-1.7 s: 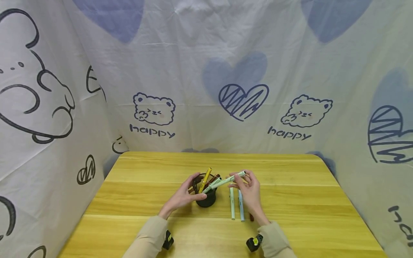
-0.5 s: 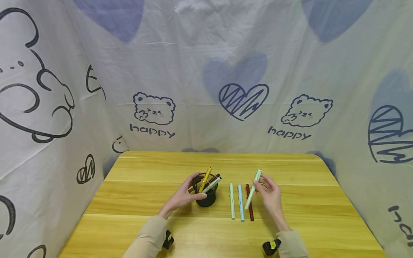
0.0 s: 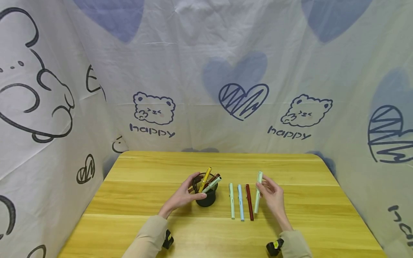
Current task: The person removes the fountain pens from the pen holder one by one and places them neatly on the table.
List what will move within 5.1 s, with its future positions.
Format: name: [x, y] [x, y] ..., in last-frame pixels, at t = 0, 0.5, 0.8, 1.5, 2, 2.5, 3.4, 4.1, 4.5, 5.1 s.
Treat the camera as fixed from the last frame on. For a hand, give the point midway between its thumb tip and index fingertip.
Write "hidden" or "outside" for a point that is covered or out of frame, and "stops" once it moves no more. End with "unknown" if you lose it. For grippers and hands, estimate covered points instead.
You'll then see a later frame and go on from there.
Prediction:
light green fountain pen: [258, 192] [260, 196] [261, 198] [260, 200] stops
right hand: [255, 177] [254, 179] [254, 181] [253, 185] [253, 188] [253, 189] [253, 188] [228, 177] [218, 176] [216, 176]

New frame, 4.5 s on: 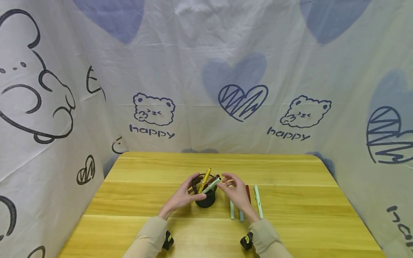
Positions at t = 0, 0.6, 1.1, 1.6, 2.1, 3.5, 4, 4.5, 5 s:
light green fountain pen: [212, 186] [212, 186] [212, 186] [218, 184] [226, 181] [257, 187] [264, 193] [268, 197] [269, 200]
right hand: [218, 176] [215, 176] [217, 177] [226, 172] [236, 167] [255, 172] [260, 176] [262, 181] [263, 184]

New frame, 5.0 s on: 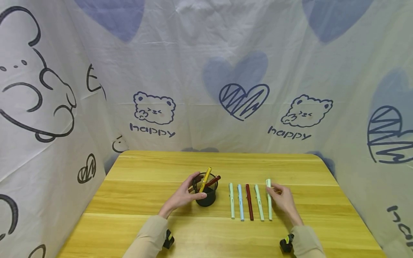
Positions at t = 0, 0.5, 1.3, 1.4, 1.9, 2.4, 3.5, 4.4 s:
right hand: [263, 183] [263, 187] [264, 189] [264, 189] [264, 189] [260, 183] [212, 176] [215, 173]

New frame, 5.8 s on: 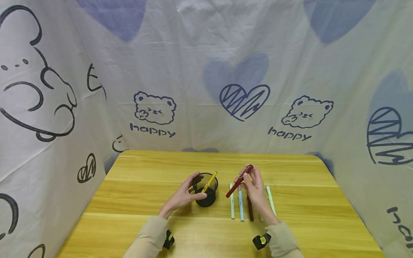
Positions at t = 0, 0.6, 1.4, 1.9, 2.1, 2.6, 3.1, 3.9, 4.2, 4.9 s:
dark red fountain pen: [239, 181] [259, 188] [276, 196] [280, 199] [282, 200] [282, 201] [283, 203] stops
right hand: [242, 166] [254, 171] [267, 180] [274, 183] [275, 184] [275, 188] [274, 189] [276, 192] stops

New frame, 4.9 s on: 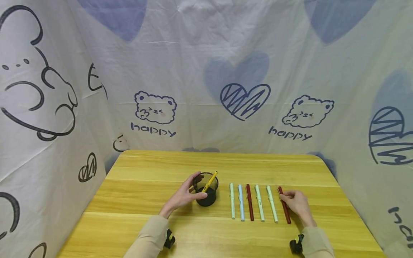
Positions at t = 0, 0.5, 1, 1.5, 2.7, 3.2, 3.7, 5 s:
yellow fountain pen: [210, 182] [210, 182] [210, 182] [210, 182] [210, 182] [212, 182] [216, 179] [244, 183]
right hand: [277, 193] [277, 193] [277, 192] [259, 181] [211, 174] [213, 172] [222, 169] [245, 170]

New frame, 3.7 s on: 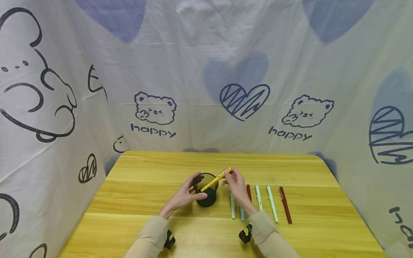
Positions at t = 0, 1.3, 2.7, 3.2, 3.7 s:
yellow fountain pen: [216, 180] [244, 183] [284, 193] [292, 199] [295, 201]
right hand: [222, 169] [245, 171] [277, 180] [285, 186] [287, 189]

